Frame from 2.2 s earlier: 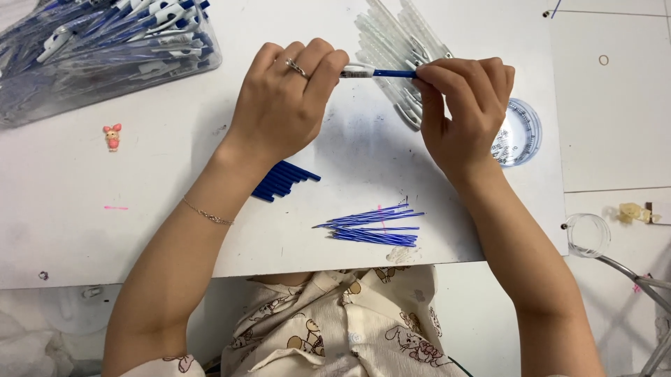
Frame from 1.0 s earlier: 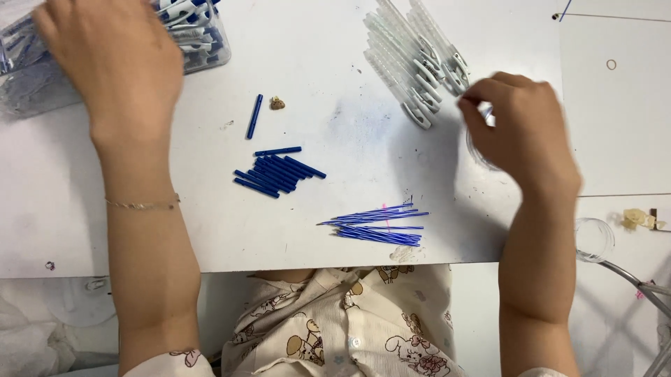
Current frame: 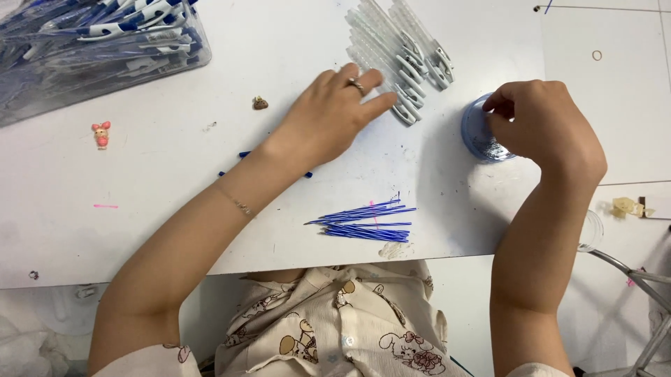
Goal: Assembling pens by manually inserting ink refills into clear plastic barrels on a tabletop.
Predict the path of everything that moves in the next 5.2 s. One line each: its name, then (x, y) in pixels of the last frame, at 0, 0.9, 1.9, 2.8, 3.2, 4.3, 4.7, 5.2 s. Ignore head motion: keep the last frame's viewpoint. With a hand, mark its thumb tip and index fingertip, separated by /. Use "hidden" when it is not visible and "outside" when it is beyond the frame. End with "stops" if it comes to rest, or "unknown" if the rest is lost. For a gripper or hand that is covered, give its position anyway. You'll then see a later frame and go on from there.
clear pen barrel: (382, 86) (359, 117) (357, 103) (335, 95) (336, 97) (365, 120) (375, 124) (356, 99)
blue ink refill: hidden hidden hidden (447, 60) (442, 66) (367, 120) hidden hidden
left hand: (341, 103)/(388, 96) (356, 117)/(355, 112) (355, 110)/(356, 102) (336, 95)/(337, 91) (337, 93)/(336, 93) (369, 125)/(369, 104) (384, 136)/(380, 108) (358, 101)/(362, 90)
right hand: (505, 118)/(488, 115) (496, 111)/(483, 113) (394, 158)/(394, 133) (507, 48)/(496, 57) (501, 49)/(492, 61) (396, 118)/(396, 87) (371, 122)/(374, 124) (466, 67)/(472, 76)

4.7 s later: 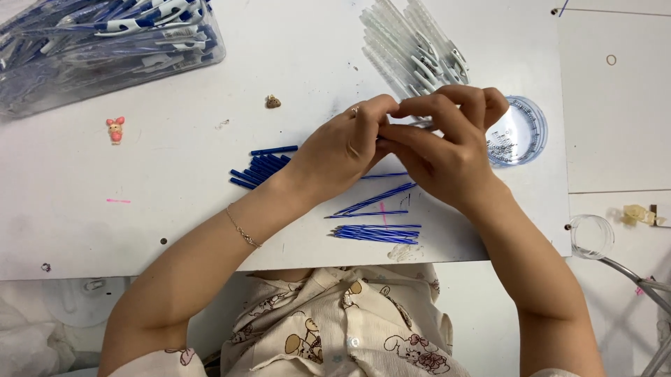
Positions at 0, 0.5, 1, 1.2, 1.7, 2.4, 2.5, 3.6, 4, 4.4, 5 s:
clear pen barrel: (386, 128) (368, 102) (382, 111) (384, 117) (388, 123) (379, 117) (379, 117) hidden hidden hidden hidden
short blue plastic tube: hidden (448, 75) (407, 111) (449, 93) (462, 89) (438, 99) (437, 99) hidden hidden hidden hidden
blue ink refill: (374, 176) (374, 176) (374, 176) (374, 176) (374, 176) (374, 176) (374, 176) (374, 176) (370, 178) (418, 121) (510, 110)
short blue plastic tube: (274, 151) (274, 151) (274, 151) (274, 151) (274, 151) (274, 151) (274, 151) (274, 151) (283, 152) (304, 121) hidden
left hand: (394, 139)/(392, 111) (369, 104)/(374, 93) (387, 121)/(393, 118) (384, 128)/(401, 117) (373, 140)/(405, 114) (360, 123)/(390, 100) (357, 124)/(390, 101) (147, 29)/(168, 11) (275, 148)/(274, 159) (293, 120)/(288, 130) (341, 110)/(347, 114)
right hand: (383, 126)/(385, 127) (480, 72)/(486, 82) (410, 120)/(423, 79) (446, 98)/(462, 51) (487, 80)/(497, 64) (454, 88)/(450, 89) (454, 89)/(449, 88) (386, 135)/(377, 127) (372, 184)/(369, 183) (466, 137)/(432, 118) (507, 124)/(507, 128)

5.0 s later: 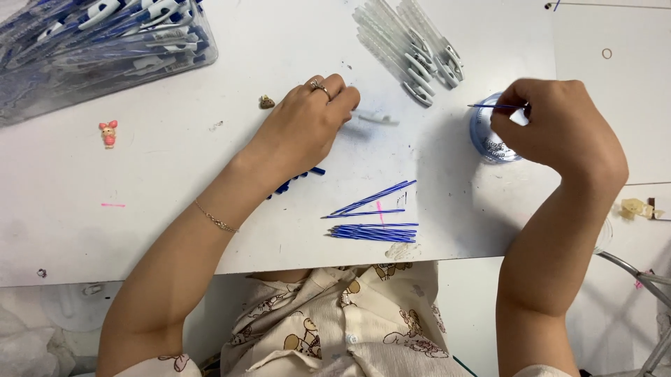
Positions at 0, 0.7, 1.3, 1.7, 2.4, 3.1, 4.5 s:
clear pen barrel: (354, 114) (382, 113) (378, 101) (377, 108) (390, 121) (386, 133) (382, 136)
blue ink refill: (505, 106) (470, 106) (484, 74) (473, 73) (493, 82) (408, 120) (377, 139)
left hand: (336, 108)/(342, 112) (351, 122)/(362, 120) (361, 113)/(368, 120) (366, 116)/(375, 127) (374, 132)/(384, 140) (372, 134)/(390, 149) (365, 136)/(371, 153)
right hand: (503, 120)/(503, 123) (456, 90)/(433, 97) (505, 66)/(469, 51) (515, 54)/(477, 66) (527, 69)/(487, 80) (476, 104)/(545, 72) (509, 86)/(510, 84)

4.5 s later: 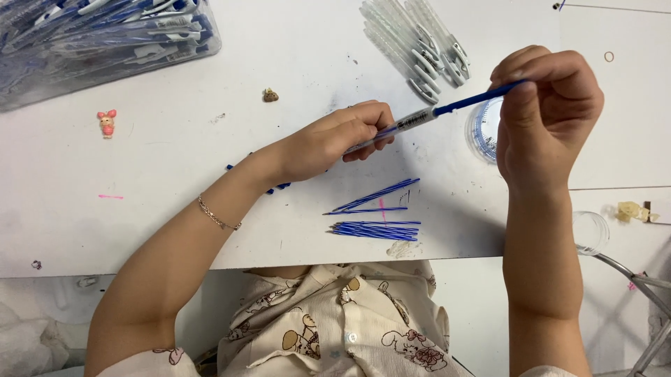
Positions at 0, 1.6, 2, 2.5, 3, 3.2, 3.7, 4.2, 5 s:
bunch of clear pen barrels: (415, 49) (388, 55) (383, 85) stops
short blue plastic tube: hidden (306, 161) (306, 161) (311, 160) (345, 122) (347, 123) (365, 110) (373, 110) (368, 123)
left hand: (372, 131)/(377, 149) (155, 14)/outside (283, 167)/(297, 152) (282, 153)/(289, 165) (318, 122)/(319, 131) (322, 122)/(323, 130) (346, 121)/(346, 114) (358, 123)/(369, 114) (327, 108)/(354, 115)
right hand: (520, 84)/(520, 82) (390, 110)/(399, 52) (445, 116)/(449, 82) (498, 132)/(498, 127) (507, 138)/(496, 141) (512, 131)/(500, 132) (527, 118)/(501, 109) (439, 101)/(436, 102) (436, 156)/(429, 160)

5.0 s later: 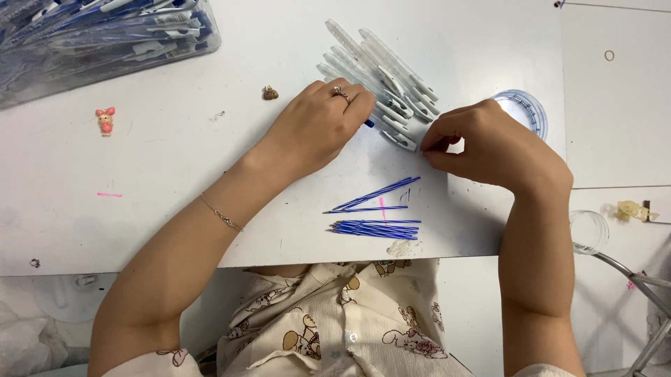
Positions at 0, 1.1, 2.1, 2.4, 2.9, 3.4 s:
short blue plastic tube: (367, 121) (324, 63) (350, 85) (347, 82) (357, 92) (354, 90)
clear pen barrel: hidden (360, 64) (367, 105) (369, 99) (377, 106) (373, 105)
blue ink refill: (377, 193) (374, 194) (429, 88) (438, 84) (425, 98) (436, 87)
left hand: (325, 106)/(352, 113) (329, 78)/(330, 84) (341, 106)/(341, 109) (339, 104)/(339, 106) (348, 110)/(350, 114) (347, 106)/(346, 111)
right hand: (435, 155)/(428, 159) (373, 203)/(374, 193) (482, 57)/(461, 78) (513, 58)/(473, 73) (474, 71)/(442, 96) (484, 66)/(467, 82)

